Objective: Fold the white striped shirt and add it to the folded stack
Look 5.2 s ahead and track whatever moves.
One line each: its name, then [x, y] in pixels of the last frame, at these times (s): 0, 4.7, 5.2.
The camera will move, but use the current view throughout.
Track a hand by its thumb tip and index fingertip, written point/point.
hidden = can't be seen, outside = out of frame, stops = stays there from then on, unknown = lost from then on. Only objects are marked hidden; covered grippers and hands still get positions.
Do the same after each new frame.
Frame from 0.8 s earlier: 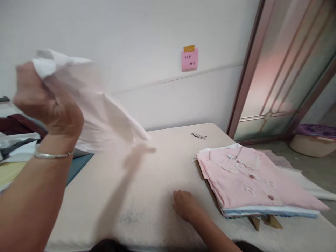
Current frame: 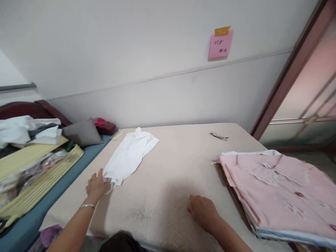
left hand: [106, 180]/[103, 173] [178, 182]/[176, 177] [261, 166]/[255, 162]
right hand: [193, 205]/[192, 204] [187, 216]/[186, 213] unknown

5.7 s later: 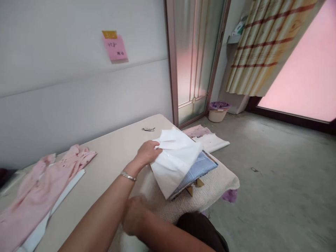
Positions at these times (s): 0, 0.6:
white collared shirt: [176, 157] [125, 185]
left hand: [160, 148]/[157, 151] [118, 222]/[126, 211]

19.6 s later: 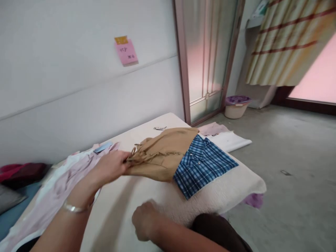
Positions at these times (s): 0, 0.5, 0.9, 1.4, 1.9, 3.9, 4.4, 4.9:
tan buttoned garment with ties: [163, 154] [134, 184] [131, 185] [108, 180] [135, 190] hidden outside outside
left hand: [127, 165]/[128, 166] [97, 217]/[97, 221] [103, 235]/[101, 230] [97, 213]/[103, 211] [103, 214]/[110, 198] [110, 230]/[105, 239] [111, 231]/[115, 225] [112, 230]/[115, 224]
right hand: [137, 234]/[137, 224] [130, 230]/[134, 229] [100, 211]/[99, 211] [107, 171]/[109, 170] [162, 204]/[155, 200] unknown

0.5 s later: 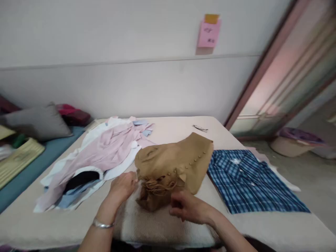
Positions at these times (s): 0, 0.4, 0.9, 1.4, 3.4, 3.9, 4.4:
tan buttoned garment with ties: [173, 168] [173, 167] [170, 154] [178, 174] hidden [59, 124] [55, 166]
left hand: [137, 179]/[135, 182] [139, 196]/[138, 191] [142, 176]/[144, 177] [145, 179]/[152, 169] [158, 198]/[151, 203] [156, 199]/[157, 195] [153, 198]/[154, 194]
right hand: [171, 208]/[173, 209] [138, 175]/[135, 174] [183, 146]/[186, 145] [211, 203]/[200, 194] unknown

